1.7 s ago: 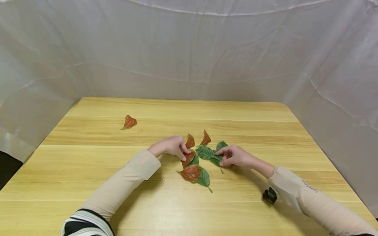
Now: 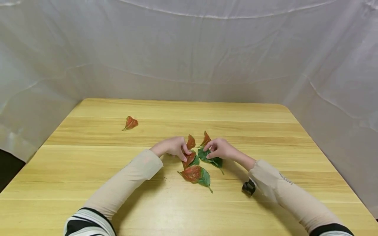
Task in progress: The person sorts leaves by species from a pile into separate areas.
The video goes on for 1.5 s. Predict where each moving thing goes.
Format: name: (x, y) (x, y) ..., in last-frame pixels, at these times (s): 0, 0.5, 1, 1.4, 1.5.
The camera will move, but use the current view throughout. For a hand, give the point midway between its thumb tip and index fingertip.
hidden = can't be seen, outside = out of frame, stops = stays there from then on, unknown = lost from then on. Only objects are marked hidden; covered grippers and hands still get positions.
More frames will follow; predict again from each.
green leaf: (204, 155) (207, 154) (213, 147) (220, 133) (221, 130)
right hand: (206, 155) (210, 153) (217, 147) (222, 135) (224, 132)

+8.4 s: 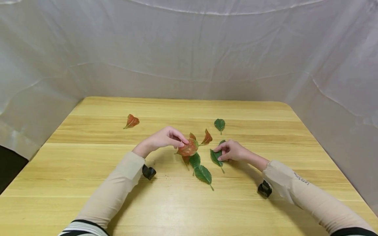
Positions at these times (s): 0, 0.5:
broad red leaf: (188, 147) (176, 136)
left hand: (187, 145) (175, 133)

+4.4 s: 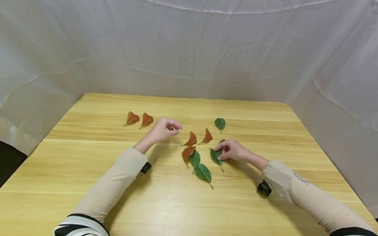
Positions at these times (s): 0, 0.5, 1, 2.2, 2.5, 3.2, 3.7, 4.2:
left hand: (181, 130) (189, 147) (191, 153) (189, 154) stops
right hand: (217, 155) (217, 155) (217, 155) (207, 151) (201, 155) (197, 157) (195, 157) (202, 152)

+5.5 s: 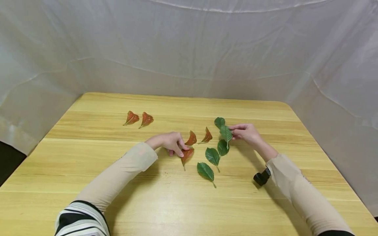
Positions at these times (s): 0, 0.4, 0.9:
green leaf: (226, 134) (230, 126) (232, 123)
right hand: (232, 131) (234, 126) (238, 120)

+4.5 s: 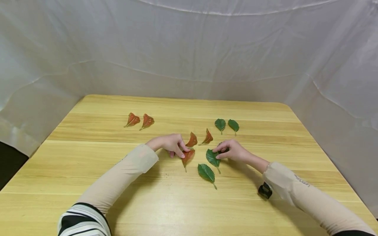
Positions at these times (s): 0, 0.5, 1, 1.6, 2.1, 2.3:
small red leaf: (193, 140) (193, 140) (193, 140) (192, 140) (190, 139) (186, 135)
left hand: (188, 155) (189, 153) (192, 142) (194, 141) (189, 137) (187, 133)

